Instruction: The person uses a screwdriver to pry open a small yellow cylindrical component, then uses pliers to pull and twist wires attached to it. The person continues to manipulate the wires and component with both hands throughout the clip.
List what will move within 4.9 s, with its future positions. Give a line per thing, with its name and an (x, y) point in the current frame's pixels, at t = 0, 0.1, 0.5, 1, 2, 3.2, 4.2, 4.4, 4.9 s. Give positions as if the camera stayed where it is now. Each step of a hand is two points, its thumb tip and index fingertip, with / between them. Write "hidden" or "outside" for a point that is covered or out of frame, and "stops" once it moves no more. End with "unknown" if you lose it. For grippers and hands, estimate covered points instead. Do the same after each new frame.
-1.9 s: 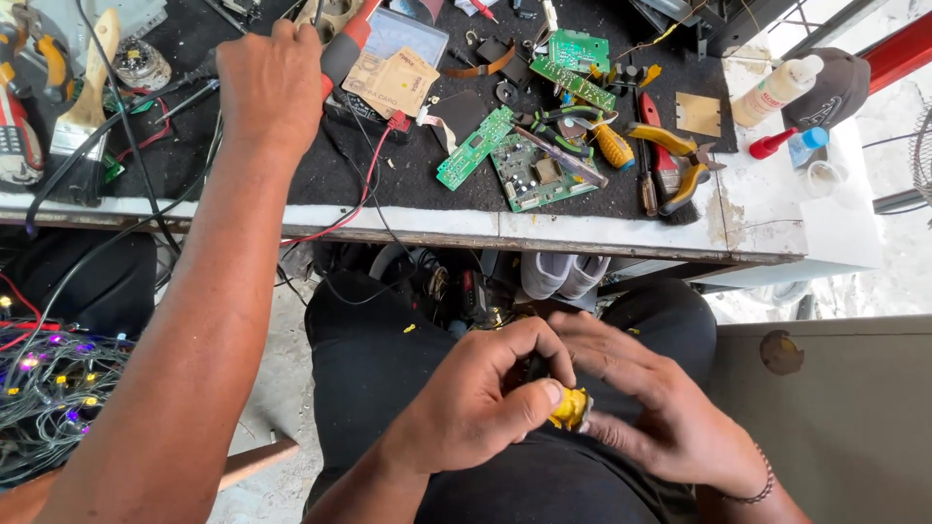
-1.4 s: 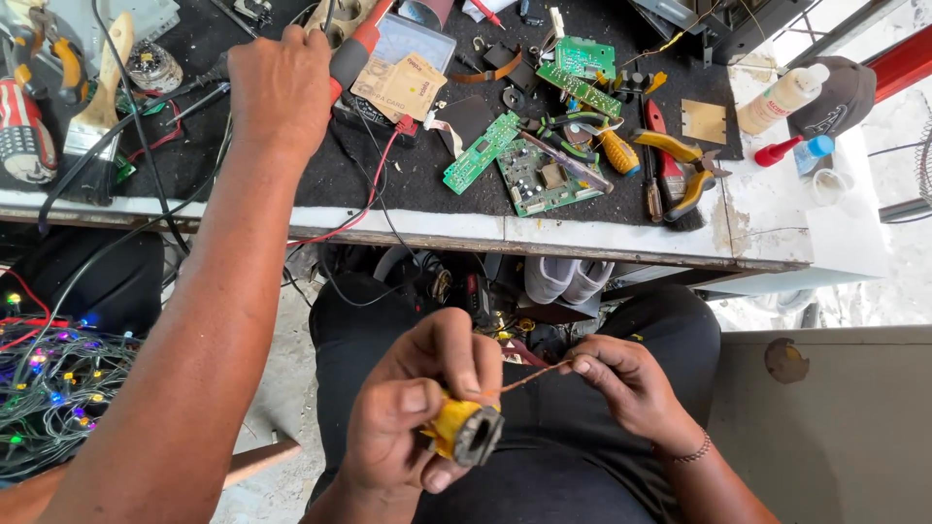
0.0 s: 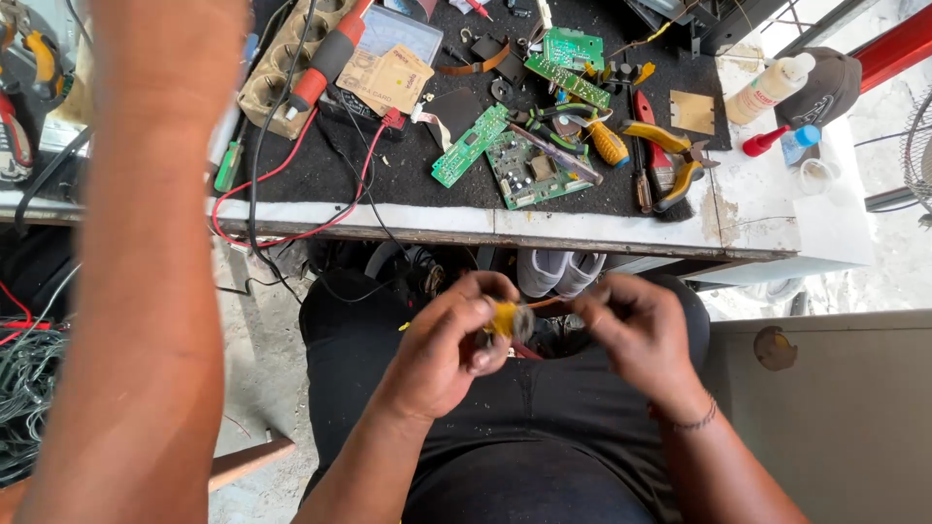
small yellow cylindrical coil bobbin: (507, 320) (528, 349) (450, 302) (527, 365) (528, 299) (436, 269) (493, 285) (504, 296) (561, 317)
strand of copper wire: (553, 303) (568, 300) (552, 305) (547, 320) (556, 354) (611, 367) (610, 333) (637, 303) (589, 343)
left hand: (489, 302)/(512, 291) (514, 322)/(525, 305) (438, 290)/(461, 282) (511, 352)/(531, 309) (518, 312)/(514, 285) (415, 267)/(418, 252) (478, 290)/(514, 280) (492, 294)/(523, 300) (528, 311)/(566, 314)
right hand: (577, 304)/(581, 318) (605, 273)/(610, 296) (610, 312)/(632, 345) (557, 359)/(546, 297) (563, 368)/(568, 372) (633, 387)/(625, 391) (643, 364)/(633, 360) (651, 343)/(638, 316) (573, 338)/(564, 296)

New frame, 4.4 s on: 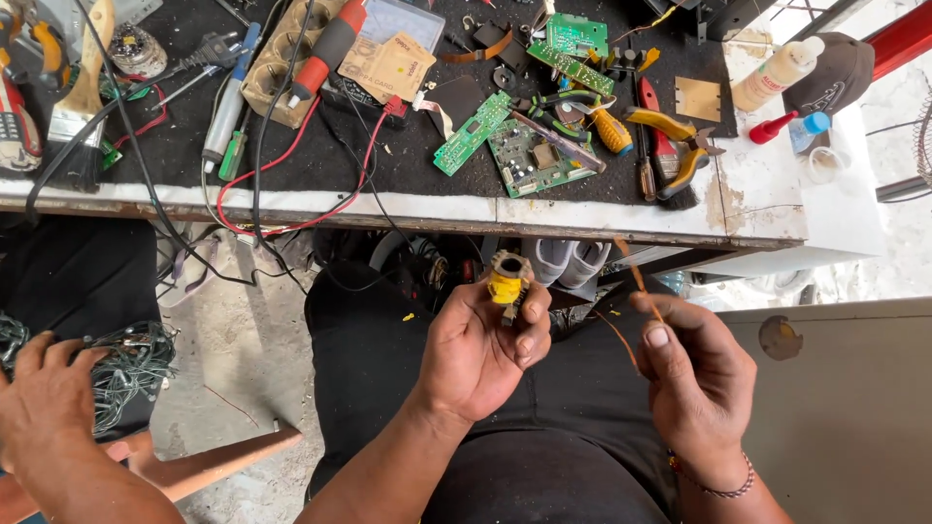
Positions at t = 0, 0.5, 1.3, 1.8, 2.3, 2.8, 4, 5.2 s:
small yellow cylindrical coil bobbin: (507, 284) (564, 305) (568, 302) (566, 304) (550, 289) (524, 292) hidden hidden
strand of copper wire: (641, 291) (592, 330) (607, 311) (604, 310) (588, 308) (593, 324) (546, 309) (603, 295)
left hand: (495, 281)/(526, 287) (531, 299)/(569, 302) (578, 326)/(558, 294) (565, 323)/(557, 292) (538, 305)/(553, 259) (519, 296)/(546, 278) (516, 313)/(523, 239) (571, 351)/(591, 365)
right hand: (654, 330)/(642, 304) (575, 325)/(568, 284) (574, 320)/(567, 310) (581, 308)/(580, 315) (572, 305)/(560, 308) (580, 310)/(565, 306) (576, 306)/(542, 293) (618, 315)/(595, 304)

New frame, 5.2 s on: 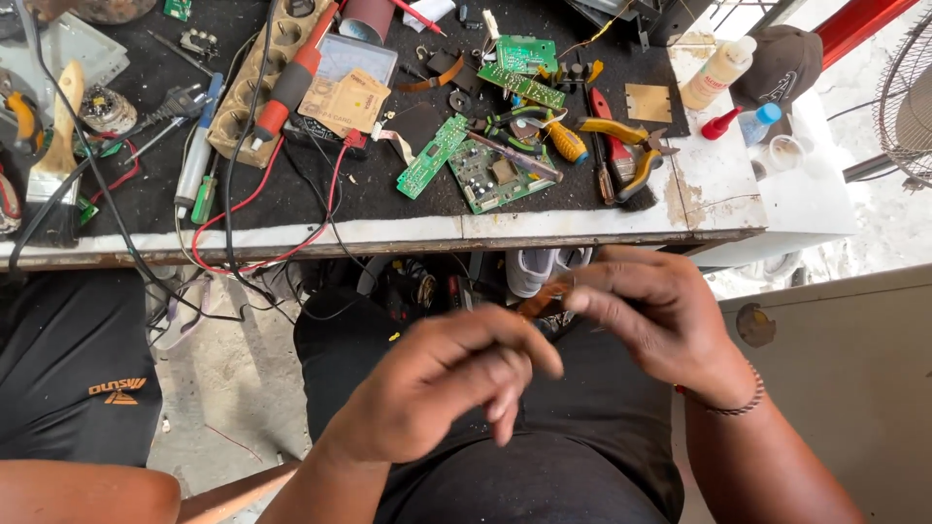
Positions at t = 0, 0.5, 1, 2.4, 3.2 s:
strand of copper wire: (545, 298) (567, 286) (516, 282) (508, 246) (444, 220)
left hand: (513, 355)/(537, 367) (524, 320)/(573, 343) (489, 283)/(516, 259) (477, 262)/(495, 251) (358, 231)/(393, 215)
right hand: (562, 316)/(544, 307) (590, 267)/(576, 268) (536, 307)/(523, 304) (535, 249)/(525, 251) (506, 264)/(499, 262)

